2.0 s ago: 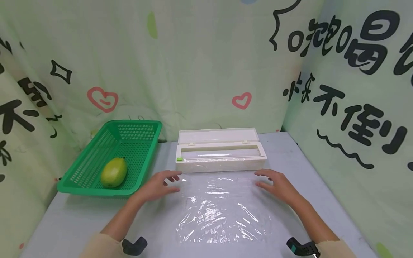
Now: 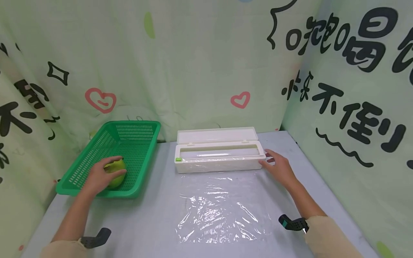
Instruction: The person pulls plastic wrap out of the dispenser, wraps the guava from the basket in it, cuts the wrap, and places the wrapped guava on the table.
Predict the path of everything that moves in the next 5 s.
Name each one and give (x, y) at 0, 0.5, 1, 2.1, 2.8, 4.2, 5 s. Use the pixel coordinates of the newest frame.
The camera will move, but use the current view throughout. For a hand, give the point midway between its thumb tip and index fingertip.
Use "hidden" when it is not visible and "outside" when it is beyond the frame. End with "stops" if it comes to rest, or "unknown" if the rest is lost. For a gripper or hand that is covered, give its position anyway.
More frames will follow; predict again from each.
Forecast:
green guava: (115, 173) (114, 173) (115, 173) (116, 170) (116, 167) (148, 159) (187, 176)
left hand: (132, 162) (131, 162) (127, 166) (125, 166) (125, 163) (157, 158) (195, 175)

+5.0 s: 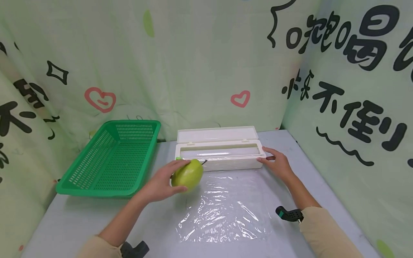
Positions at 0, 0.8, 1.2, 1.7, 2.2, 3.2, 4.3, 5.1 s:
green guava: (188, 176) (211, 187) (215, 191) (217, 186) (221, 179) (219, 175) stops
left hand: (195, 174) (217, 184) (220, 188) (220, 183) (224, 177) (218, 176) (210, 212) (207, 225)
right hand: (265, 152) (265, 152) (264, 152) (264, 152) (265, 152) (264, 159) (247, 206) (246, 221)

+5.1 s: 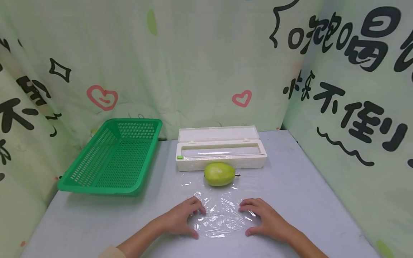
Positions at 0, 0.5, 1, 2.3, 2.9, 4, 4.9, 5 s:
clear plastic wrap sheet: (222, 205) (222, 203) (222, 200) (220, 191) (220, 186) (220, 183) (220, 180) (220, 179)
left hand: (207, 224) (204, 223) (204, 227) (199, 196) (200, 181) (198, 179) (197, 173) (196, 174)
right hand: (247, 220) (251, 222) (250, 214) (252, 195) (249, 186) (252, 178) (254, 173) (253, 172)

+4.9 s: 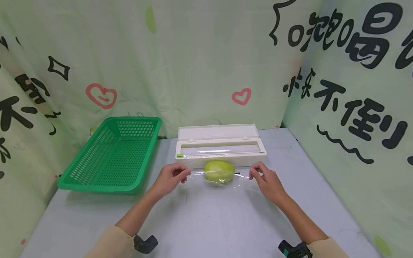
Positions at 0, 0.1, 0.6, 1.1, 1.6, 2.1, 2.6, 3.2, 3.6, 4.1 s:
clear plastic wrap sheet: (219, 178) (219, 177) (220, 175) (219, 172) (218, 168) (218, 165) (217, 163) (218, 167) stops
left hand: (196, 171) (196, 172) (195, 170) (189, 166) (189, 160) (188, 152) (188, 148) (188, 154) (190, 157) (190, 162)
right hand: (254, 171) (253, 170) (253, 170) (253, 170) (252, 164) (249, 153) (248, 149) (248, 154) (249, 155) (250, 159)

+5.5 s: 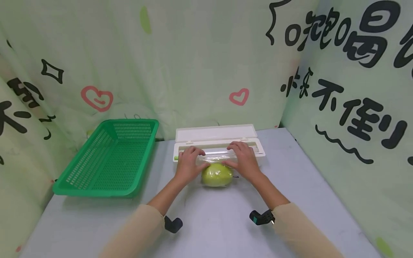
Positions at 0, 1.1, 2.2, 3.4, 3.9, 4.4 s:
green guava: (217, 175) (217, 175) (217, 174) (217, 171) (217, 167) (217, 165)
left hand: (212, 159) (193, 158) (214, 174) (215, 168) stops
right hand: (231, 155) (252, 153) (233, 170) (227, 168) (228, 161) (228, 157)

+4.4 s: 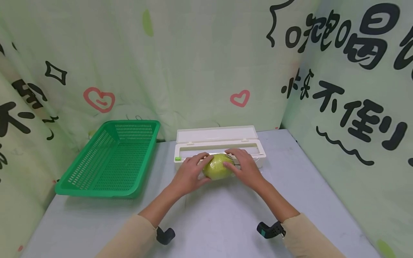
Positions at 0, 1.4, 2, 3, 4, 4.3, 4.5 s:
green guava: (218, 166) (217, 155) (217, 153) (218, 148) (218, 142) stops
clear plastic wrap sheet: (218, 165) (217, 154) (217, 152) (218, 148) (218, 141) stops
left hand: (218, 168) (218, 155) (218, 154) (217, 148) (217, 142) stops
right hand: (229, 158) (225, 156) (226, 154) (227, 148) (228, 142) stops

